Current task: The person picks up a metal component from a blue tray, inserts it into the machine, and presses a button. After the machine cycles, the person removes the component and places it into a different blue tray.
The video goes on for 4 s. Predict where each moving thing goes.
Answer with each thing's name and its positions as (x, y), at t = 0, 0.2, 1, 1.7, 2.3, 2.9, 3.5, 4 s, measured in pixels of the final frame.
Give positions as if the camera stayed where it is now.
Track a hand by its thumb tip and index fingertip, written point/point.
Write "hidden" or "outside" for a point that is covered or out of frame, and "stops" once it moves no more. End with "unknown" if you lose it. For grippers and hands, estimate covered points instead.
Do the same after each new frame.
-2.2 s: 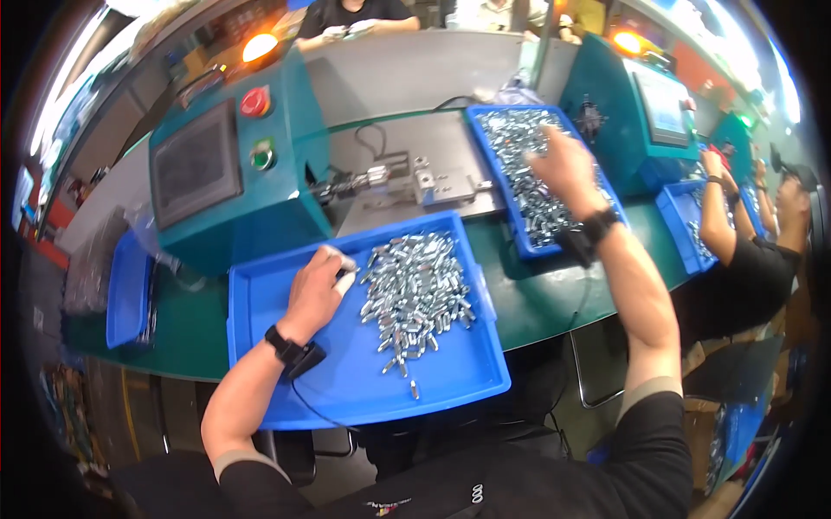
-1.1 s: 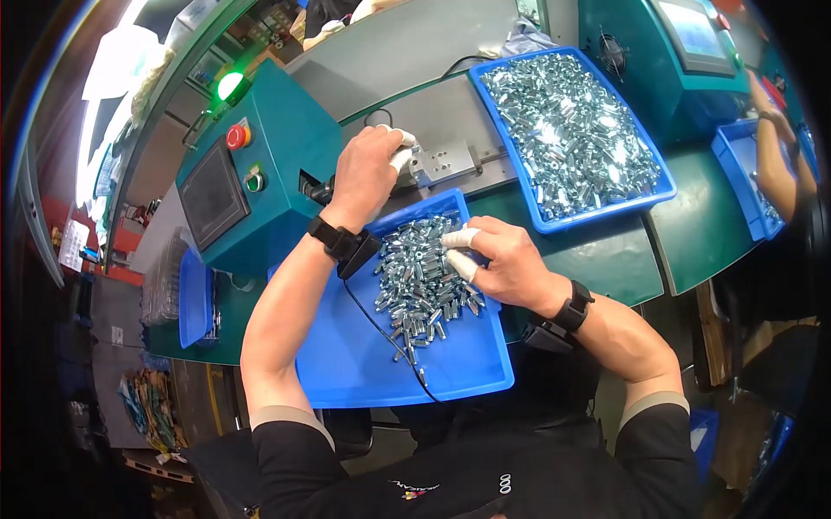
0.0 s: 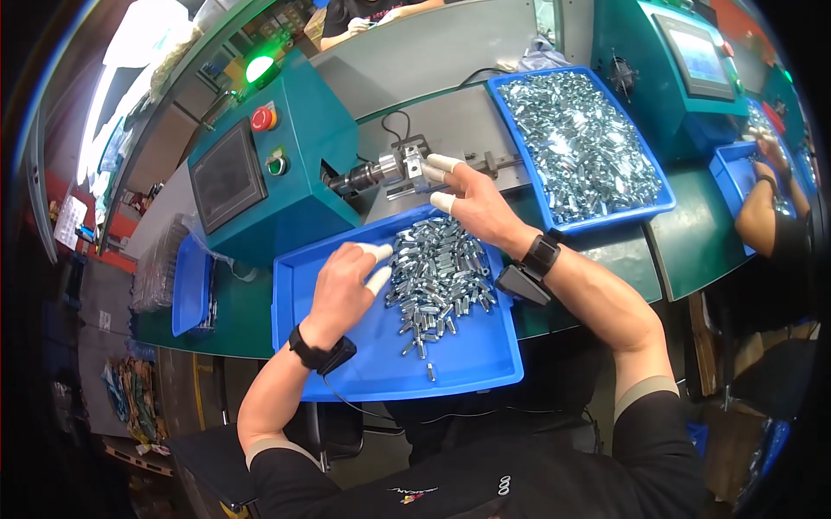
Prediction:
sliding metal fixture block: (417, 166) (413, 170) (412, 171) (444, 163) (444, 163) (444, 163) (444, 163) (415, 169)
small silver metal component: hidden hidden hidden (389, 297) (382, 283) (439, 146) hidden hidden
left hand: (385, 274)/(387, 253) (383, 300)/(386, 279) (390, 312)/(388, 294) (385, 307)/(379, 295) (388, 293)/(384, 282) (431, 149)/(434, 139) (415, 162)/(425, 152) (374, 293)/(375, 275)
right hand: (435, 198)/(429, 156) (433, 199)/(426, 161) (431, 207)/(424, 160) (427, 147)/(448, 114) (530, 142)/(541, 117) (499, 236)/(499, 208) (473, 218)/(474, 175) (429, 200)/(427, 159)

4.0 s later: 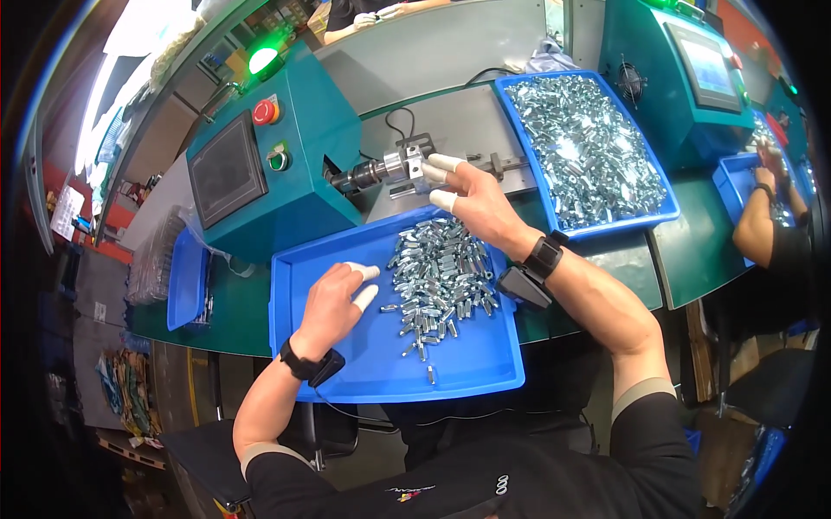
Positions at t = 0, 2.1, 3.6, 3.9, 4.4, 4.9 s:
sliding metal fixture block: (418, 169) hidden (446, 167) (446, 167) (418, 168) (418, 170)
small silver metal component: hidden (387, 307) (434, 153) hidden hidden hidden
left hand: (374, 293)/(375, 275) (388, 313)/(387, 304) (421, 154)/(435, 146) (420, 173)/(431, 159) (373, 285)/(376, 268) (393, 273)/(396, 250)
right hand: (432, 201)/(430, 159) (435, 150)/(443, 130) (511, 235)/(515, 207) (474, 212)/(476, 163) (434, 197)/(430, 155) (440, 196)/(440, 154)

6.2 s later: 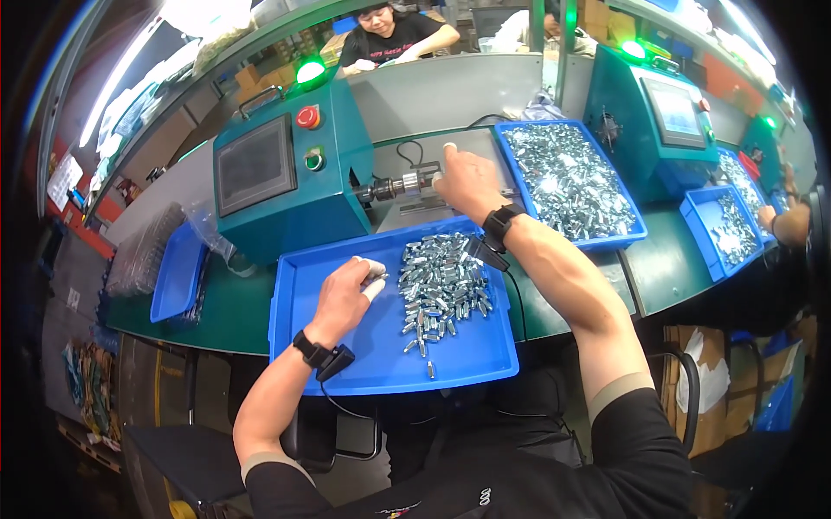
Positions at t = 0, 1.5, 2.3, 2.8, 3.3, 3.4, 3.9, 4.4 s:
sliding metal fixture block: hidden (448, 195) (437, 186) (425, 192) (426, 191) (426, 193) (450, 186) (451, 187)
small silver metal component: (379, 278) (438, 181) hidden hidden hidden hidden hidden hidden
left hand: (382, 284)/(380, 274) (427, 184)/(437, 176) (394, 235)/(404, 217) (390, 292)/(393, 271) (393, 291)/(397, 273) (394, 290)/(398, 271) (394, 289)/(393, 276) (396, 293)/(395, 281)
right hand: (438, 178)/(452, 157) (516, 249)/(518, 229) (447, 214)/(450, 183) (441, 222)/(439, 189) (444, 230)/(441, 191) (443, 231)/(440, 191) (463, 207)/(466, 175) (440, 181)/(456, 147)

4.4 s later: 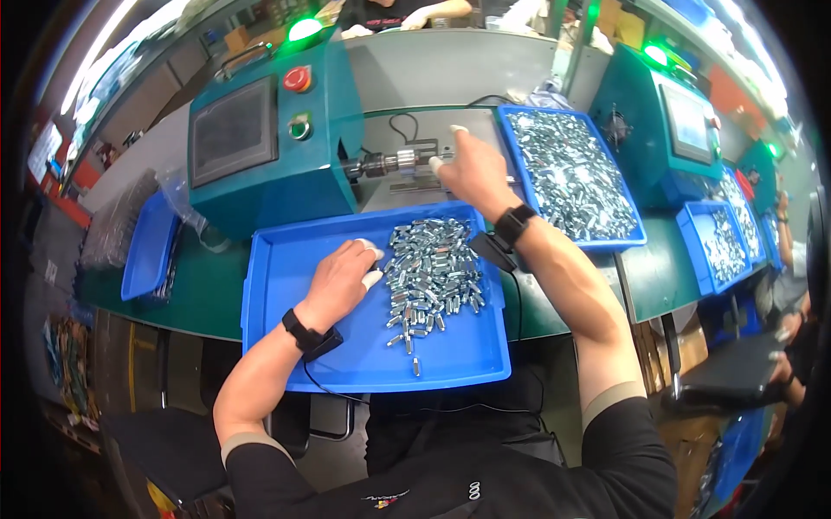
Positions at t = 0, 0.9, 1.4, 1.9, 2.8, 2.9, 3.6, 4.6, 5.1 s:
sliding metal fixture block: (448, 168) (451, 172) (451, 172) (451, 172) (451, 172) (451, 172) (437, 166) (419, 171) (444, 166)
small silver metal component: (377, 265) (402, 211) (442, 156) (444, 145) (437, 155) (436, 154) hidden hidden hidden
left hand: (379, 278)/(380, 265) (399, 222)/(399, 209) (433, 160)/(438, 146) (442, 148)/(443, 139) (429, 158)/(430, 148) (426, 159)/(428, 149) (401, 193)/(413, 184) (379, 277)/(385, 260) (377, 272)/(383, 254)
right hand: (436, 159)/(455, 125) (539, 190)/(548, 153) (468, 233)/(477, 189) (462, 237)/(472, 191) (462, 237)/(469, 195) (462, 236)/(469, 195) (442, 198)/(450, 164) (433, 207)/(432, 168) (446, 188)/(455, 156)

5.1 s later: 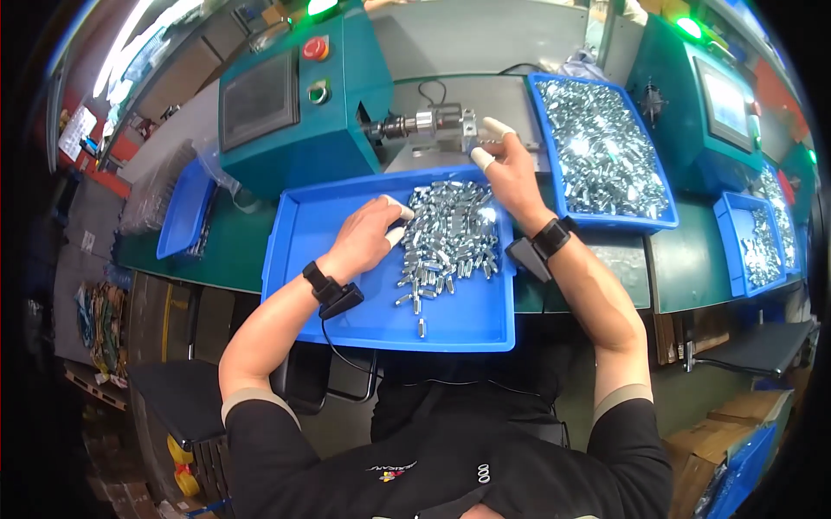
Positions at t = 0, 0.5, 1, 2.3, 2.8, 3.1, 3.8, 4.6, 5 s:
sliding metal fixture block: (470, 131) hidden hidden (469, 139) (444, 134) (444, 135) (449, 135) (464, 135) (472, 135)
small silver metal component: hidden (389, 231) (385, 238) (462, 126) hidden hidden hidden hidden hidden
left hand: (399, 234)/(406, 217) (391, 240)/(392, 225) (384, 241)/(383, 230) (451, 128)/(462, 121) (401, 230)/(410, 216) (399, 237)/(406, 222) (406, 231)/(410, 210) (407, 224)/(405, 211) (400, 227)/(400, 216)
right hand: (471, 154)/(482, 122) (456, 120)/(474, 100) (460, 115)/(470, 100) (501, 190)/(512, 153) (448, 169)/(455, 130) (457, 171)/(461, 132) (469, 173)/(469, 142) (453, 118)/(481, 95) (495, 113)/(508, 92)

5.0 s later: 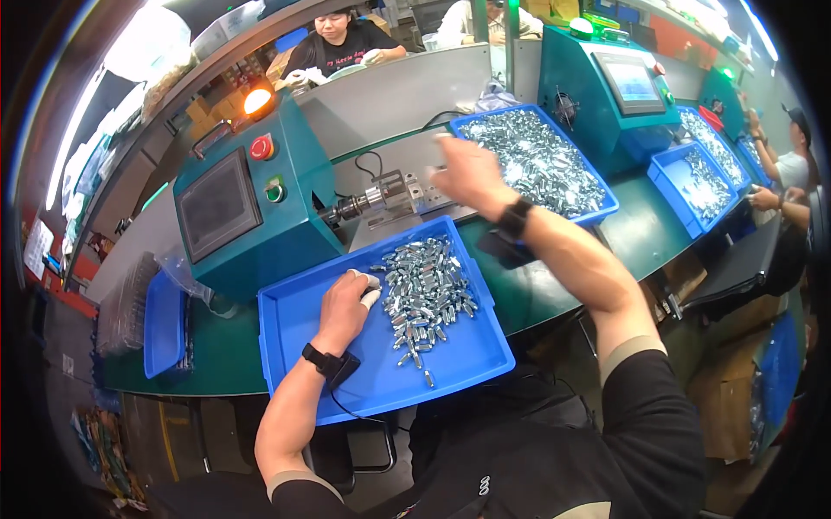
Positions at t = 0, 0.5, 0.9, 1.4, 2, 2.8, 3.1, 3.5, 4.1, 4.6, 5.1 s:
sliding metal fixture block: (417, 193) (417, 193) (417, 193) (417, 193) (417, 193) (417, 193) (418, 192) (398, 197) (395, 196) (396, 198) hidden
small silver metal component: (375, 288) (403, 192) (412, 183) hidden hidden hidden hidden hidden hidden hidden hidden
left hand: (377, 294)/(375, 285) (402, 200)/(401, 191) (404, 186)/(409, 179) (396, 188)/(406, 179) (399, 192)/(410, 182) (303, 212)/(294, 180) (312, 252)/(298, 222) (360, 318)/(355, 301) (360, 322)/(358, 305) (357, 319)/(354, 302) (376, 278)/(377, 262)
right hand: (433, 168)/(440, 145) (481, 212)/(484, 178) (463, 244)/(460, 213) (463, 244)/(460, 218) (463, 238)/(460, 218) (450, 225)/(450, 193) (433, 225)/(437, 183) (424, 225)/(420, 187) (424, 238)/(415, 197) (422, 239)/(415, 197) (412, 179)/(430, 141)

